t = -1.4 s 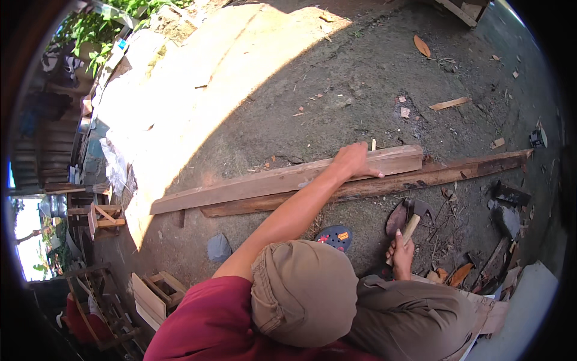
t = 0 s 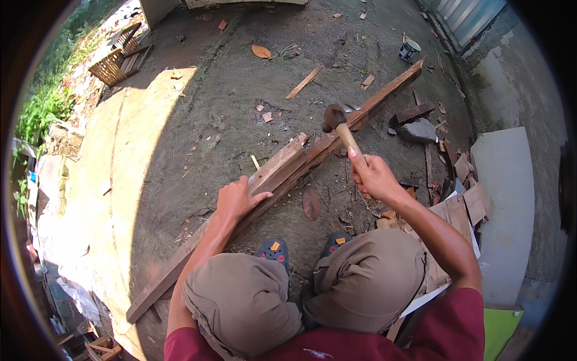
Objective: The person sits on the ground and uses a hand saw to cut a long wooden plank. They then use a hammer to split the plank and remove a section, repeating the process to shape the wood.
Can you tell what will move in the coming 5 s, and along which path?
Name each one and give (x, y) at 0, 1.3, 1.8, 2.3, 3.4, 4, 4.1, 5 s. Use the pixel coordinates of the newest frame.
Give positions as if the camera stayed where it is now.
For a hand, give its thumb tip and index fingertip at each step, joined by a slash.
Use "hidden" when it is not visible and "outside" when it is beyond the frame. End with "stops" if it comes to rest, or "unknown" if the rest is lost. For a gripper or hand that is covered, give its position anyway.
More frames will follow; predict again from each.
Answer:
claw hammer with wooden handle: (347, 140) (480, 55) (350, 170) (334, 207) (333, 203) (335, 202) (334, 202) (334, 206)
long notched wooden plank: (270, 183) (260, 173) (263, 186) (242, 190) (231, 200) (235, 192) stops
left hand: (271, 197)/(243, 189) (260, 183)/(234, 179) (257, 199)/(238, 191) (241, 175)/(229, 176) (241, 184)/(229, 177) (255, 215)/(242, 188) (254, 215)/(240, 188) (230, 198)/(210, 183)
right hand: (350, 150)/(356, 173) (405, 79)/(368, 96) (352, 186)/(352, 206) (336, 219)/(337, 235) (332, 213)/(336, 229) (333, 213)/(336, 227) (333, 213)/(335, 227) (326, 216)/(331, 222)

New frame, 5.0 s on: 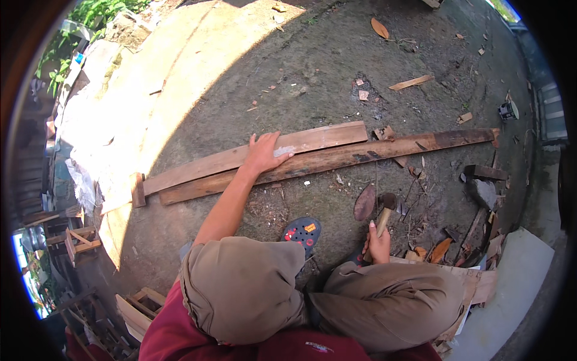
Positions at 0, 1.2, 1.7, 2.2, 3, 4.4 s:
claw hammer with wooden handle: (383, 218) (387, 223) (387, 223) (387, 223) (386, 221) (370, 195)
long notched wooden plank: (302, 153) (308, 155) (307, 155) (307, 154) (308, 152) (312, 123)
left hand: (290, 155)/(277, 130) (287, 159)/(273, 137) (287, 158)/(273, 137) (286, 156)/(273, 135) (302, 180)/(306, 152) (307, 135)/(299, 120)
right hand: (372, 223)/(371, 230) (380, 225)/(373, 234) (380, 225)/(373, 234) (379, 225)/(373, 234) (378, 224)/(372, 234) (363, 209)/(369, 212)

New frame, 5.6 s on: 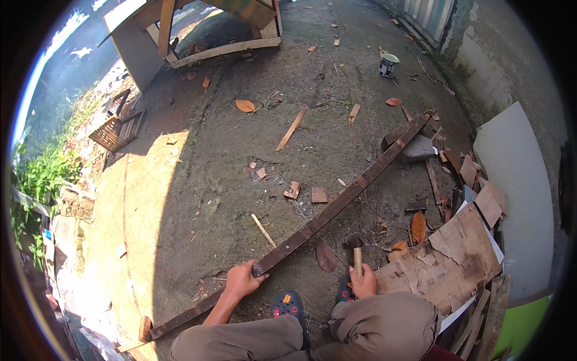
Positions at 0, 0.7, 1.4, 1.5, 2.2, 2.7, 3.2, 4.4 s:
claw hammer with wooden handle: (357, 257) (352, 241) (353, 237) (355, 247) (356, 243) (356, 243) (356, 243) (351, 259)
long notched wooden plank: (275, 257) (277, 255) (285, 247) (283, 248) (286, 247) (287, 249) (286, 249) (282, 248)
left hand: (268, 277)/(259, 264) (275, 274)/(263, 259) (282, 264)/(273, 252) (280, 265)/(272, 252) (279, 264)/(273, 252) (281, 264)/(277, 253) (281, 264)/(277, 249) (281, 264)/(273, 248)
right hand: (351, 269)/(357, 268) (354, 262)/(361, 247) (337, 234)/(354, 214) (328, 243)/(346, 222) (296, 250)/(302, 246) (299, 250)/(308, 234) (300, 251)/(309, 236) (346, 264)/(346, 269)

